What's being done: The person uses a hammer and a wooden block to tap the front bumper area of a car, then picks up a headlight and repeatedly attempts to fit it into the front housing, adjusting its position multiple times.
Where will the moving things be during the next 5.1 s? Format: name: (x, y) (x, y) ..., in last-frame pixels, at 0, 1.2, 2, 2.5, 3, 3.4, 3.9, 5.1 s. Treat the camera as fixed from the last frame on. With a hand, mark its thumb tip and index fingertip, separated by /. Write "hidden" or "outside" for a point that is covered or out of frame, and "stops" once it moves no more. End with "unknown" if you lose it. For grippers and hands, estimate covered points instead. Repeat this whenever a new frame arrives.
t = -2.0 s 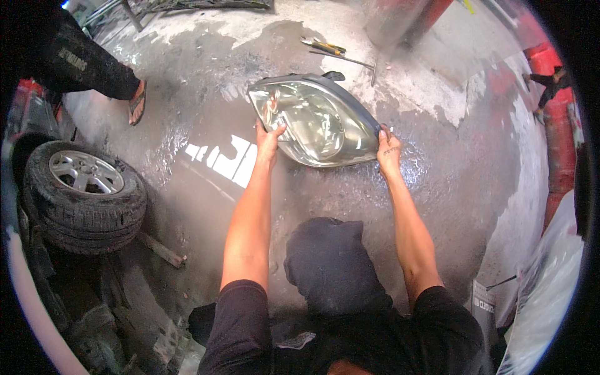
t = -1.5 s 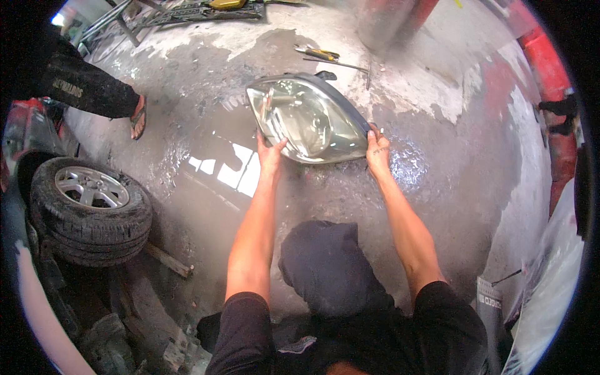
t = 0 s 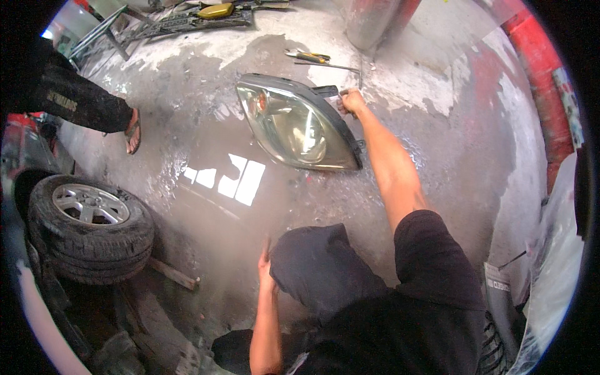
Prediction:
left hand: (275, 249)/(268, 239) outside outside outside outside outside outside outside
right hand: (341, 94)/(336, 88) (328, 218)/(304, 194) outside/(234, 368) outside unknown

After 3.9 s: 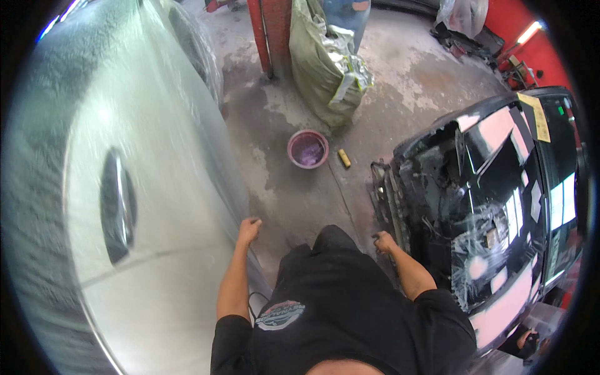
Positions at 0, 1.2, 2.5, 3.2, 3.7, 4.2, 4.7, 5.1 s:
left hand: (260, 221)/(259, 220) (220, 65)/(221, 68) (200, 6)/(201, 8) outside outside outside stops
right hand: (377, 243)/(373, 238) (218, 49)/(216, 49) outside outside outside outside outside outside

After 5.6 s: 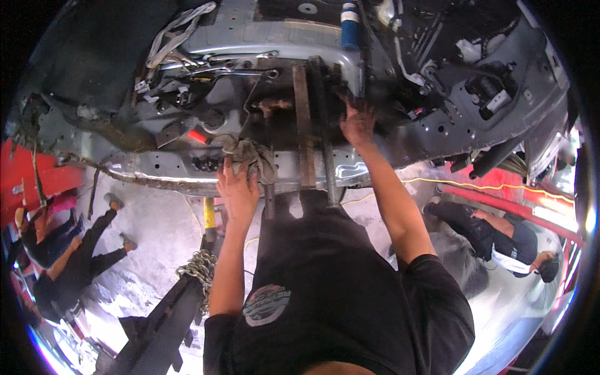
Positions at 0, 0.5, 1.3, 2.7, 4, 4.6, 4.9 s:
yellow-handled hammer: (351, 106) (346, 103) (308, 113) (326, 124) (385, 204) (430, 280) (450, 297)
long wooden block: (304, 127) (304, 127) (304, 127) (316, 131) (363, 200) (398, 264) (421, 281)
crumpled gray rag: (247, 157) (250, 154) (250, 155) (251, 156) (250, 169) hidden hidden
small flat metal block: (170, 133) (170, 133) (170, 133) (170, 133) (152, 132) (332, 188) (396, 225)
left hand: (251, 176)/(244, 161) (252, 171)/(249, 156) (252, 172)/(249, 155) (251, 172)/(247, 156) (161, 125)/(153, 120) (330, 185)/(329, 161) (388, 228)/(397, 213)
right hand: (345, 114)/(349, 99) (359, 118)/(361, 108) (311, 141)/(324, 126) (328, 145)/(325, 133) (370, 228)/(372, 198) (390, 278)/(396, 257) (410, 284)/(414, 273)

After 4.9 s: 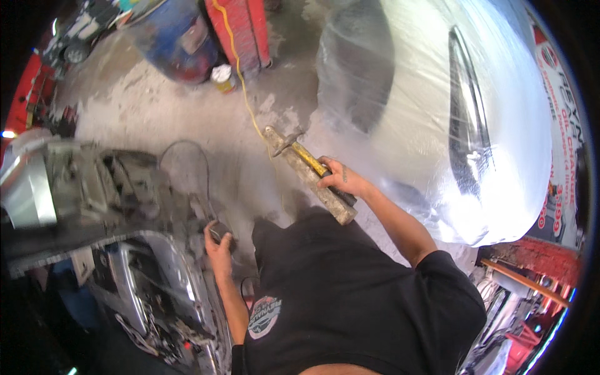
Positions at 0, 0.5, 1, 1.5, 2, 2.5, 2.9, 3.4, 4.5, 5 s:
yellow-handled hammer: (308, 158) (309, 61) (315, 3) outside outside outside outside outside outside outside
long wooden block: (308, 175) (307, 72) (312, 8) outside outside outside outside outside outside outside
small flat metal block: (220, 232) (222, 116) (276, 1) outside outside outside outside outside outside outside
left hand: (228, 236)/(215, 222) (228, 118)/(225, 116) (280, 6)/(278, 7) outside outside outside outside outside outside outside
right hand: (319, 184)/(313, 165) (308, 75)/(312, 70) (311, 7)/(316, 10) outside outside outside outside outside outside outside

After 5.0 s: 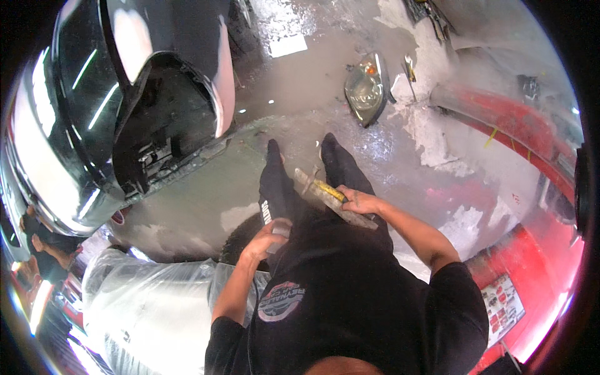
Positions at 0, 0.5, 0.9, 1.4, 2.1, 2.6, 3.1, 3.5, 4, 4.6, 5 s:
yellow-handled hammer: (329, 190) (328, 159) (306, 100) (299, 88) (291, 93) (309, 69) (284, 70) (285, 76) (276, 71) (276, 68) (282, 70)
long wooden block: (334, 200) (324, 171) (302, 110) (293, 93) (271, 81) (248, 98) (232, 113) (236, 110) (227, 112) (238, 112) (229, 114)
small flat metal block: (278, 234) (270, 197) (261, 138) hidden hidden (278, 126) stops
left hand: (284, 242)/(289, 225) (273, 196)/(274, 184) (279, 135)/(269, 124) (281, 120)/(272, 112) (294, 125)/(270, 119) (269, 139)/(251, 139) (256, 152)/(238, 154) (255, 156)/(238, 157) (250, 158)/(232, 159) stops
right hand: (340, 207)/(337, 192) (328, 178)/(330, 165) (306, 114)/(312, 106) (303, 106)/(303, 91) (292, 116)/(289, 101) (300, 89)/(299, 72) (291, 89)/(288, 73) (290, 89)/(288, 80) (282, 85)/(278, 75) (286, 86)/(279, 72) (286, 92)/(283, 77)

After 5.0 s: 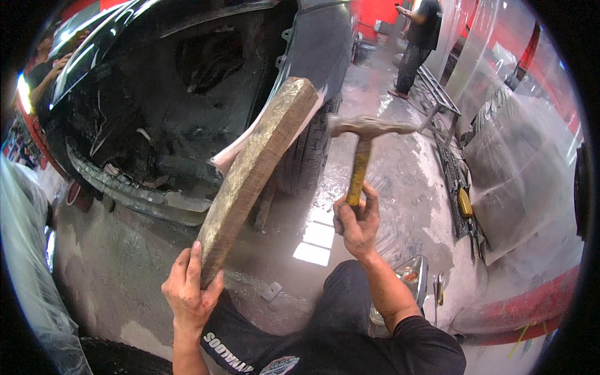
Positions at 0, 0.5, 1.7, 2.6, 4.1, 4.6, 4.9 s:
yellow-handled hammer: (360, 164) (351, 185) (308, 165) (327, 180) (308, 167) (473, 260) (336, 172)
left hand: (219, 273)/(197, 240) (218, 273)/(202, 244) (208, 268)/(191, 237) (212, 272)/(194, 243) (212, 274)/(194, 241) (210, 267)/(191, 234) (215, 274)/(199, 241)
right hand: (344, 207)/(355, 176) (335, 209)/(341, 185) (306, 191)/(308, 176) (314, 201)/(317, 189) (309, 195)/(312, 179) (409, 246)/(413, 223) (319, 203)/(320, 193)

